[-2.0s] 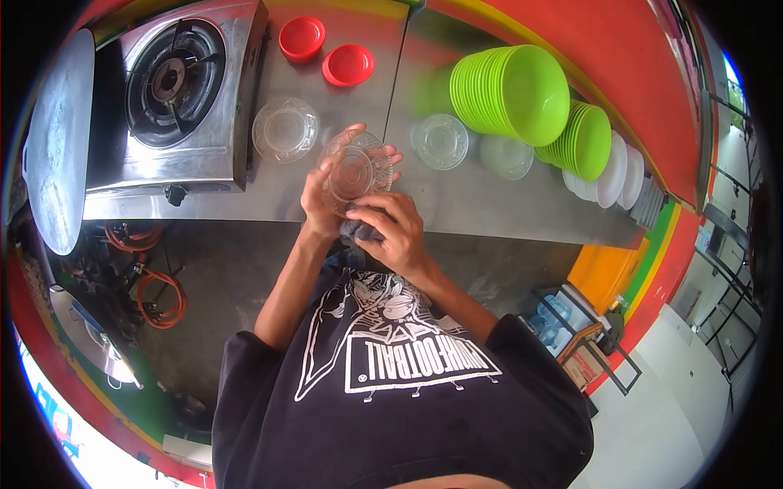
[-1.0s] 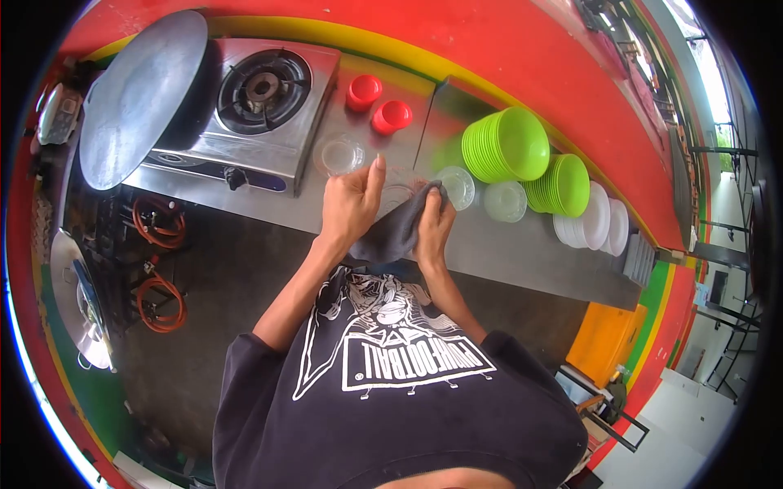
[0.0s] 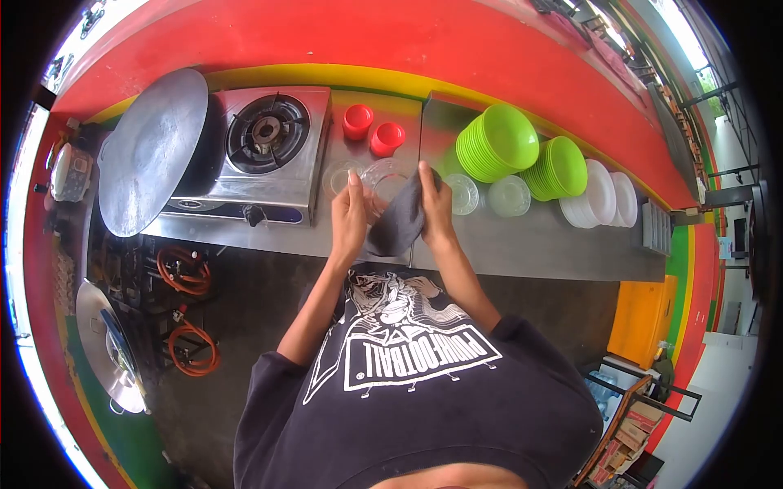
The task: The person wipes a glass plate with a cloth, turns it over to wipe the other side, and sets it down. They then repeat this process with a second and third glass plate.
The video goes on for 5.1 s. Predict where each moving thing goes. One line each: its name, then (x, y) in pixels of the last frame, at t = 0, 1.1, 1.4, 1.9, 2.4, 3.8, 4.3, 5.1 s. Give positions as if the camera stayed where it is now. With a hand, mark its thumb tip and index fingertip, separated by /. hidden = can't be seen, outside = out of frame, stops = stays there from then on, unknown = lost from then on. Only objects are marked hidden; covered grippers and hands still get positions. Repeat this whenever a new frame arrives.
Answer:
clear glass plate: (388, 186) (385, 217) (406, 203) (462, 236) (484, 285) (483, 286) (480, 279) (478, 286)
dark gray and pink cloth: (399, 220) (407, 244) (423, 237) (482, 259) (503, 292) (503, 299) stops
left hand: (354, 175)/(374, 200) (380, 189)/(383, 204) (383, 192)/(395, 206) (454, 227)/(457, 224) (485, 279)/(477, 276) (485, 293)/(474, 282) (466, 292)/(476, 290) (466, 294)/(474, 284)
right hand: (427, 164)/(412, 185) (416, 186)/(407, 197) (434, 183)/(422, 191) (486, 209)/(473, 217) (489, 256)/(486, 266) (498, 259)/(492, 271) (498, 252)/(492, 263) (495, 264)/(487, 267)

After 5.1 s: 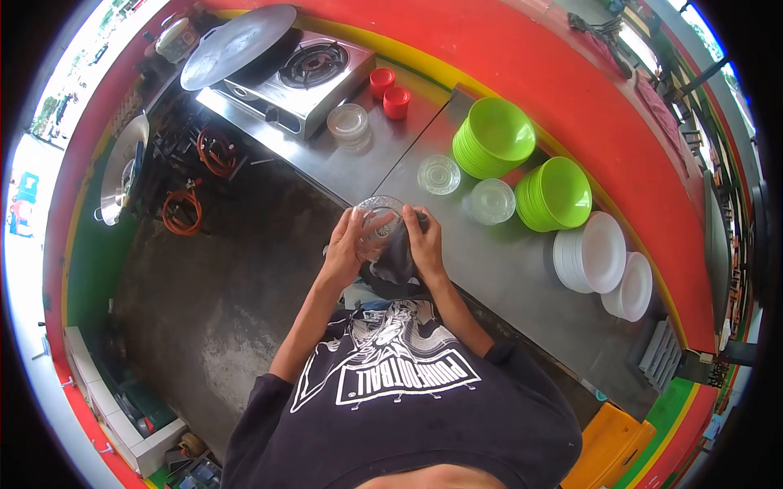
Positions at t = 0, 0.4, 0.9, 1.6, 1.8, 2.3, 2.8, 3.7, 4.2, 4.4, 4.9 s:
clear glass plate: (378, 222) (383, 229) (410, 220) (437, 211) (431, 193) (445, 162) (448, 152) (457, 158) stops
dark gray and pink cloth: (396, 254) (388, 248) (411, 255) (430, 261) (447, 232) (432, 226) (433, 218) (419, 216) (381, 191) (378, 191) (385, 190)
left hand: (354, 213)/(371, 213) (376, 218)/(390, 214) (376, 210)/(393, 226) (427, 223)/(422, 197) (411, 205)/(410, 182) (424, 174)/(423, 150) (428, 167)/(432, 152) (368, 145)/(360, 151) (355, 127)/(346, 122) (350, 125)/(344, 123) (348, 126)/(346, 122)
right hand: (405, 209)/(403, 217) (382, 214)/(389, 191) (415, 219)/(423, 197) (437, 234)/(429, 234) (439, 214)/(439, 215) (452, 190)/(451, 197) (455, 183)/(451, 194) (420, 196)/(423, 202) (386, 170)/(389, 173) (380, 169)/(383, 174) (389, 167)/(390, 172)

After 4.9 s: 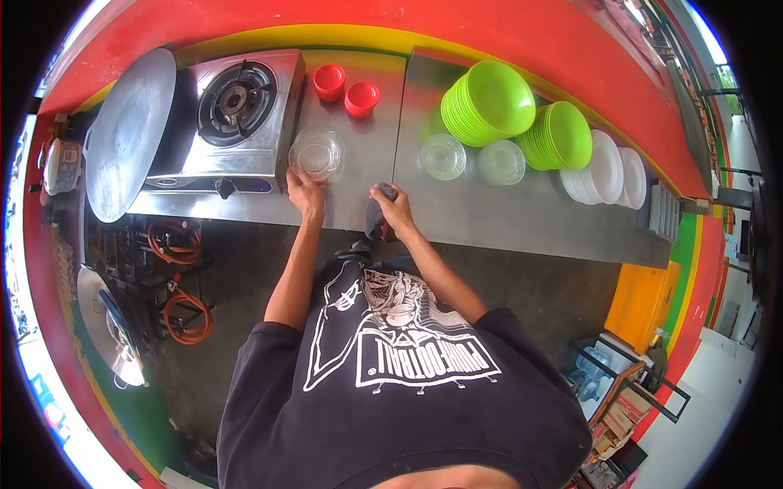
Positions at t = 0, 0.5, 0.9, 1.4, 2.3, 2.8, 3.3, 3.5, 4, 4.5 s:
clear glass plate: (314, 155) (370, 194) (362, 194) (369, 203) (384, 204) (373, 216) (378, 222) (381, 228) (398, 228) (415, 205)
dark gray and pink cloth: (379, 214) (389, 223) (424, 185) (378, 208) (364, 217) (364, 237) (383, 238) (389, 215) (429, 234) (436, 196)
left hand: (301, 165)/(294, 159) (343, 186)/(351, 167) (325, 175)/(366, 155) (345, 180)/(371, 154) (348, 186)/(389, 160) (338, 193)/(379, 163) (344, 191)/(380, 162) (365, 193)/(402, 170) (342, 169)/(386, 176) (391, 173)/(383, 202)
right hand: (371, 188)/(373, 190) (387, 189)/(381, 191) (443, 183)/(445, 161) (387, 218)/(385, 194) (375, 226)/(368, 202) (377, 246)/(367, 223) (392, 242)/(380, 220) (394, 216)/(387, 192) (445, 233)/(433, 210) (471, 155)/(451, 158)

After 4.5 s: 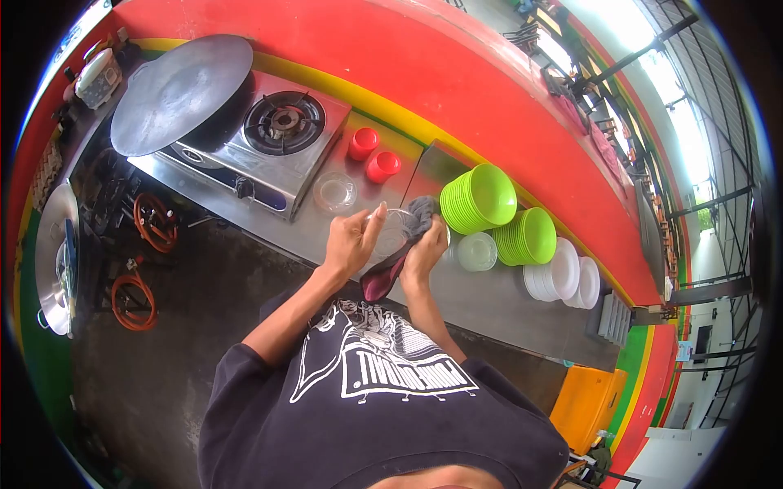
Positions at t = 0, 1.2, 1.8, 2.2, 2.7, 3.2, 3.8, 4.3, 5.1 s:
clear glass plate: (391, 232) (384, 249) (374, 249) (387, 231) (348, 229) (381, 239) (442, 262) (442, 238) (440, 238)
dark gray and pink cloth: (404, 242) (403, 237) (393, 235) (398, 241) (354, 221) (413, 272) (438, 303) (439, 282) (443, 280)
left hand: (379, 209)/(365, 233) (400, 235)/(377, 245) (381, 229)/(362, 240) (378, 221)/(387, 219) (345, 213)/(366, 215) (358, 216)/(370, 237) (438, 254)/(440, 242) (423, 229)/(420, 216) (419, 227)/(413, 225)
right hand: (438, 217)/(422, 216) (419, 232)/(405, 229) (412, 226)/(400, 222) (420, 213)/(409, 210) (356, 238)/(363, 218) (439, 261)/(421, 259) (446, 281)/(442, 282) (443, 250)/(445, 255) (445, 250)/(451, 250)

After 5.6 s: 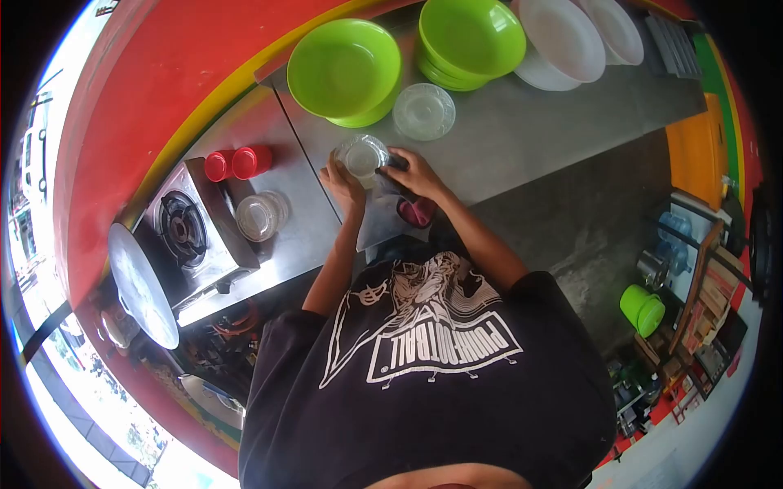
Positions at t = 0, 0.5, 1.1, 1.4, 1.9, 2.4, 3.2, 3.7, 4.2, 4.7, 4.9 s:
clear glass plate: (258, 216) (258, 216) (258, 216) (258, 216) (258, 216) (258, 216) (279, 213) (258, 266) (242, 287) (236, 295) (239, 299)
dark gray and pink cloth: (409, 199) (410, 205) (411, 209) (403, 211) (346, 241) (298, 243) (318, 240) (309, 281) (239, 279) (274, 294) (263, 307)
left hand: (339, 163)/(333, 151) (342, 163)/(338, 147) (343, 163)/(340, 147) (345, 165)/(339, 150) (285, 217)/(309, 216) (270, 228)/(261, 225) (268, 229)/(277, 234) (227, 273)/(242, 233) (224, 279)/(242, 249) (224, 303)/(238, 252) (216, 297)/(240, 258)
right hand: (381, 170)/(388, 148) (389, 180)/(393, 155) (400, 182)/(401, 169) (394, 187)/(399, 174) (334, 234)/(341, 220) (269, 222)/(288, 218) (299, 214)/(313, 215) (290, 256)/(296, 260) (251, 295)/(232, 278) (271, 300)/(275, 284) (254, 295)/(251, 288)

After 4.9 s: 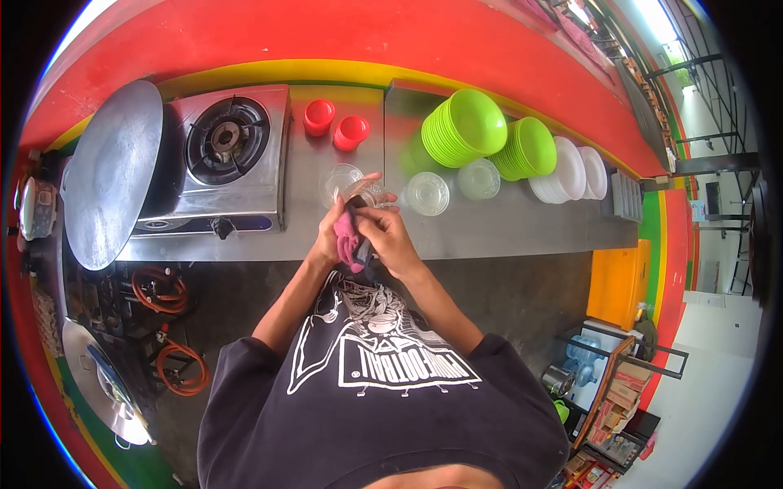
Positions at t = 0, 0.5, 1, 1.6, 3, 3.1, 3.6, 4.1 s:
clear glass plate: (365, 205) (360, 202) (354, 199) (357, 195) (392, 180) (401, 187) (420, 183) (441, 177)
dark gray and pink cloth: (351, 237) (373, 213) (353, 243) (365, 195) (418, 189) (421, 185) (430, 193) (447, 189)
left hand: (335, 190)/(378, 177) (343, 196)/(372, 170) (330, 192)/(366, 168) (342, 181)/(366, 161) (370, 156)/(374, 186) (389, 160)/(384, 191) (415, 172)/(411, 186) (433, 160)/(439, 173)
right hand: (358, 218)/(346, 214) (376, 200)/(379, 187) (358, 237)/(354, 229) (367, 185)/(368, 174) (426, 175)/(431, 166) (447, 166)/(433, 159) (453, 178)/(438, 177) (465, 170)/(455, 172)

